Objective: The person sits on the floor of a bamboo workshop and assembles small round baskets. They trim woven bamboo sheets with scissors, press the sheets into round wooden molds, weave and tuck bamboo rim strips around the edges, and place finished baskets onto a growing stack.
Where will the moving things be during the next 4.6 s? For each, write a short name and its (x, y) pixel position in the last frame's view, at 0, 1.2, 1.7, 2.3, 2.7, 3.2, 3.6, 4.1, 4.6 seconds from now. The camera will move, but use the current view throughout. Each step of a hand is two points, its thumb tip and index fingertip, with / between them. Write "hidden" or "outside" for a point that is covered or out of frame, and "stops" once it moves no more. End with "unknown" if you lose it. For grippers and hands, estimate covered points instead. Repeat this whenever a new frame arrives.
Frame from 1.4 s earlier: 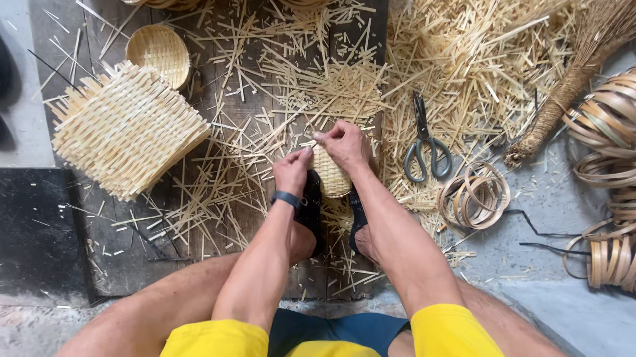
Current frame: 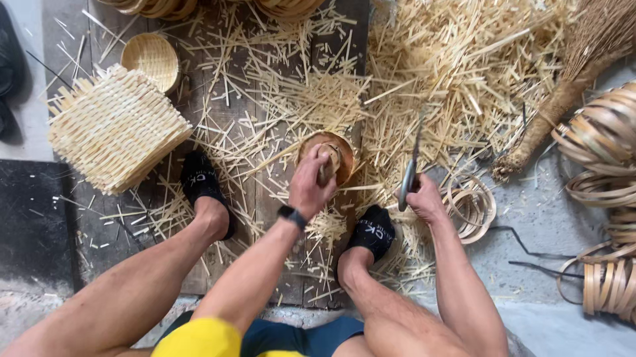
large metal scissors: (411, 171) (381, 172) (385, 171) (374, 165) (369, 163) (370, 164) (371, 164) (368, 162) (379, 165)
round wooden mold with handle: (329, 161) (333, 169) (326, 164) (332, 169) (333, 173) (329, 172) (325, 168) stops
small round woven basket: (327, 159) (331, 168) (325, 162) (330, 170) (330, 172) (326, 171) (323, 167) stops
left hand: (332, 177)/(323, 154) (334, 189)/(334, 160) (331, 187)/(326, 153) (324, 182)/(330, 156) (331, 189)/(337, 161) (334, 188)/(329, 154) (329, 192)/(336, 160) (323, 185)/(329, 158) (315, 184)/(332, 164)
right hand: (395, 189)/(403, 180) (396, 185)/(407, 181) (399, 178)/(407, 176) (389, 176)/(405, 169) (390, 176)/(402, 167) (387, 175)/(397, 167) (380, 178)/(398, 166) (381, 174)/(398, 165) (387, 177)/(402, 170)

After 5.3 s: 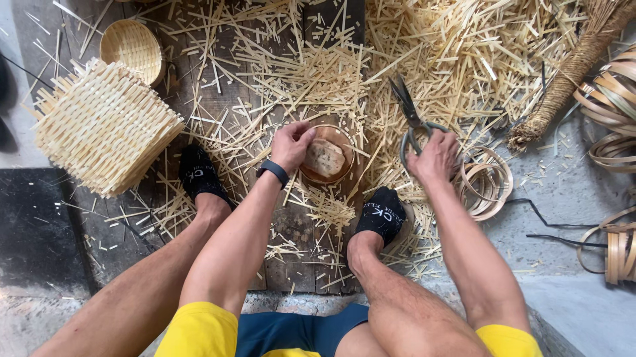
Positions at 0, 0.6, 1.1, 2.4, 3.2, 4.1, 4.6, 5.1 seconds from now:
round wooden mold with handle: (325, 157) (333, 179) (329, 170) (359, 172) (351, 170) (352, 170) (331, 142) (349, 146)
small round woven basket: (325, 156) (333, 178) (329, 170) (353, 150) (317, 151) hidden hidden hidden
left hand: (316, 132)/(310, 123) (324, 148)/(323, 143) (314, 181)/(316, 178) (337, 163)/(336, 146) (306, 118)/(314, 129) (266, 300)/(297, 239) (264, 137)/(241, 90) (147, 152)/(122, 128)
right hand: (410, 150)/(431, 129) (355, 168)/(356, 166) (352, 174)/(355, 182) (352, 167)/(359, 160) (358, 172)/(358, 159) (361, 179)/(361, 162) (338, 163)/(347, 142) (365, 154)/(366, 145)

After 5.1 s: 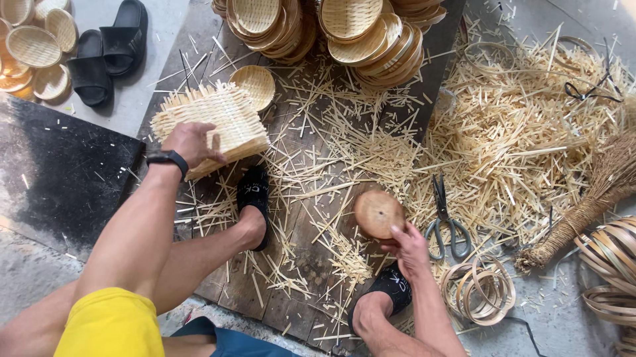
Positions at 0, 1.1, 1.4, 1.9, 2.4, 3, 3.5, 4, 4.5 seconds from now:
square woven bamboo sheet: (212, 123) (362, 207) (357, 205) (370, 209) stops
bamboo rim ring: hidden hidden hidden (480, 290) (419, 256) (398, 272) (395, 192) (380, 224) (368, 210)
left hand: (223, 157)/(214, 132) (334, 204)/(328, 199) (326, 204)/(320, 200) (338, 183)/(327, 163) (398, 219)/(405, 209) (382, 183)/(370, 229) (352, 157)/(367, 175) (374, 175)/(367, 188) (362, 177)/(358, 182)
right hand: (392, 227)/(393, 220) (374, 223)/(381, 217) (373, 220)/(382, 216) (476, 290)/(481, 291) (443, 265)/(464, 240) (383, 232)/(391, 229) (429, 192)/(412, 188) (425, 201)/(417, 220) (402, 213)/(399, 209)

